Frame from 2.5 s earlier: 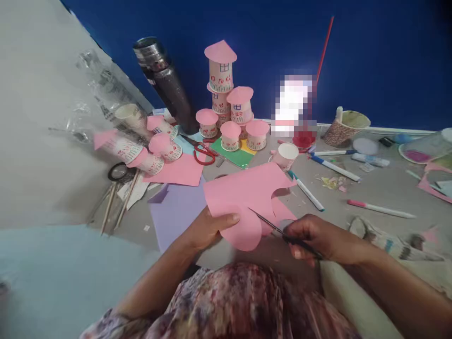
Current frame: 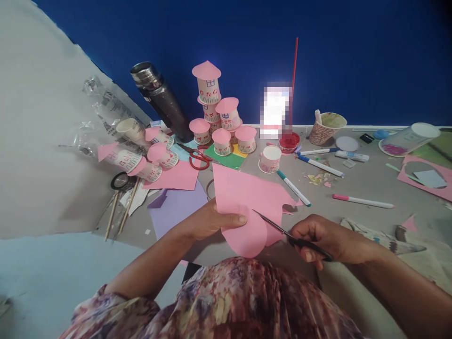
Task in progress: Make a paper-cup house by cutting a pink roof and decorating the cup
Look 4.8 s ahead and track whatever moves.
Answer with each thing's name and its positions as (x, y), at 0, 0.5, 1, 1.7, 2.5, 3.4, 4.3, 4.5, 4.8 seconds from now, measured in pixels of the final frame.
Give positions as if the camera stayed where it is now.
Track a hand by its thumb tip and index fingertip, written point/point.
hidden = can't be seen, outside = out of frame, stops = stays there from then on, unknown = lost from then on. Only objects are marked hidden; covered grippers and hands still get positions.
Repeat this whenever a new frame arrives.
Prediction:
black-handled scissors: (289, 236) (289, 237) (287, 235) (286, 235) (289, 238) (290, 246) stops
left hand: (249, 221)/(248, 215) (250, 222)/(250, 216) (250, 220)/(255, 202) (249, 217)/(255, 203) (245, 221)/(249, 209) (244, 225)/(255, 208) (249, 229)/(255, 219) (250, 229)/(260, 214) (250, 228)/(260, 215)
right hand: (295, 261)/(308, 258) (291, 261)/(307, 261) (290, 257)/(309, 255) (289, 258)/(304, 257) (293, 264)/(304, 264) (298, 274)/(309, 267) (308, 270)/(309, 270) stops

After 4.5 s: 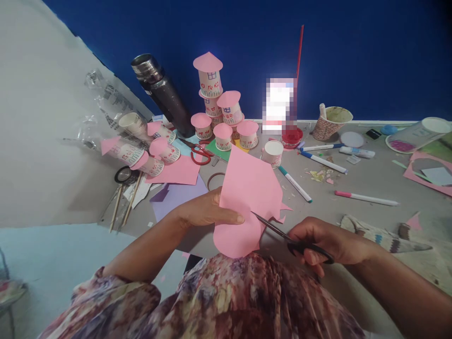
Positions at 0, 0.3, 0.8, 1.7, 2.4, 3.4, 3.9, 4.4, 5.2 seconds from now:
left hand: (248, 222)/(259, 209) (249, 221)/(259, 209) (239, 210)/(239, 212) (243, 215)/(241, 216) (243, 214)/(242, 214) (246, 213)/(246, 211) (244, 213)/(244, 213) (244, 213)/(241, 212) (241, 216)/(231, 222)
right hand: (307, 261)/(306, 265) (307, 260)/(306, 266) (295, 259)/(299, 262) (297, 260)/(294, 265) (301, 255)/(293, 266) (302, 254)/(293, 263) (296, 258)/(293, 263) (289, 260)/(293, 263) (287, 262)/(293, 264)

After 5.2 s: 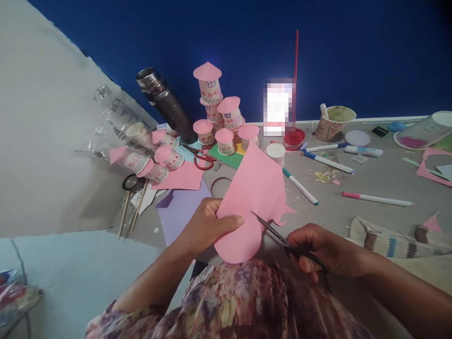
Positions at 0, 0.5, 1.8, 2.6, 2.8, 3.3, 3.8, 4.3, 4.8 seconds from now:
large pink paper sheet: (257, 191) (260, 191) (265, 195) (269, 196) (272, 198) (273, 199) (275, 202) (279, 204) (283, 205)
left hand: (245, 220)/(235, 227) (247, 223)/(234, 230) (250, 221)/(233, 232) (254, 224)/(227, 228) (255, 226)/(231, 229) (257, 229)/(240, 233) (257, 232)/(234, 230) (260, 232)/(232, 230) (262, 233)/(231, 227)
right hand: (293, 269)/(301, 271) (292, 271)/(302, 271) (293, 272)/(304, 272) (296, 277)/(306, 272) (295, 274)/(306, 273) (301, 277)/(307, 273) (300, 281)/(308, 273) (303, 282)/(310, 272) (299, 279)/(311, 273)

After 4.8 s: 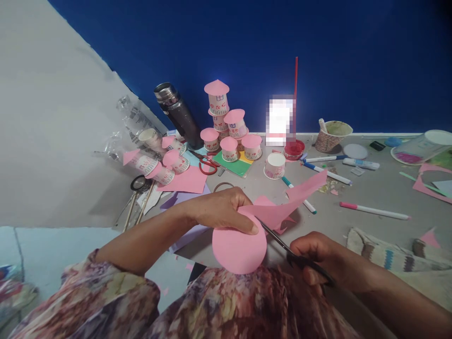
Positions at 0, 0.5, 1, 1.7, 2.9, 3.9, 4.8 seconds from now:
black-handled scissors: (288, 250) (290, 246) (289, 237) (292, 240) stops
large pink paper sheet: (280, 209) (288, 205) (289, 198) (294, 204) (299, 207) (307, 214) (309, 218)
pink paper circle: (239, 245) (243, 233) (250, 216) (251, 220) (248, 222) (247, 221) (250, 227)
left hand: (260, 235)/(231, 227) (257, 227)/(235, 225) (254, 209)/(250, 214) (256, 213)/(246, 222) (253, 214)/(240, 224) (254, 208)/(243, 222) (258, 213)/(239, 228)
right hand: (294, 281)/(307, 278) (299, 272)/(304, 274) (304, 259)/(303, 270) (308, 262)/(300, 270) (301, 264)/(302, 269) (301, 268)/(305, 269) (302, 265)/(305, 272)

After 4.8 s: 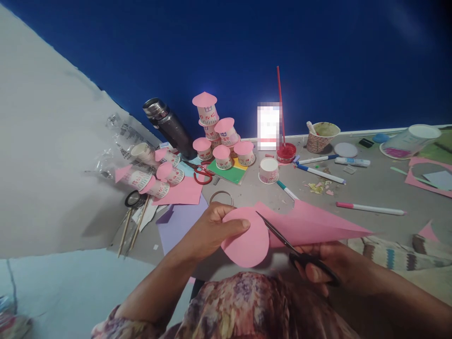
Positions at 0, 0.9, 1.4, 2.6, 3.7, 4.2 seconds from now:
pink paper circle: (245, 238) (245, 239) (242, 241) (241, 244) (238, 244) (240, 241)
left hand: (252, 223)/(235, 240) (256, 217)/(232, 235) (254, 220)/(236, 239) (257, 230)/(244, 245) (258, 239)/(237, 243) (262, 236)/(240, 239)

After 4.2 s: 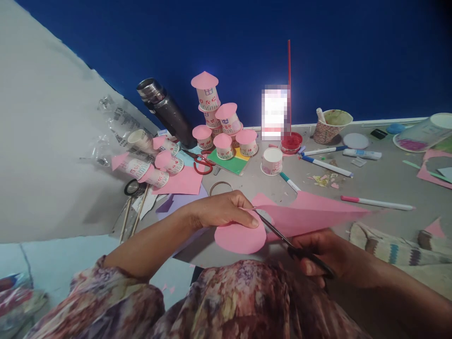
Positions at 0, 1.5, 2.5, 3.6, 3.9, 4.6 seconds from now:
black-handled scissors: (290, 245) (308, 198) (315, 191) (322, 185) (314, 193) (313, 227)
large pink paper sheet: (305, 214) (256, 170) stops
pink paper circle: (241, 234) (282, 212) (291, 205) (286, 194) (280, 199) (279, 207)
left hand: (264, 229)/(241, 231) (285, 198)/(273, 210) (285, 196)/(273, 208) (277, 195)/(273, 200) (277, 194)/(272, 198) (279, 197)/(279, 203)
right hand: (296, 270)/(304, 277) (286, 217)/(296, 214) (295, 205)/(303, 204) (298, 202)/(304, 200) (289, 209)/(299, 206) (298, 217)/(291, 208)

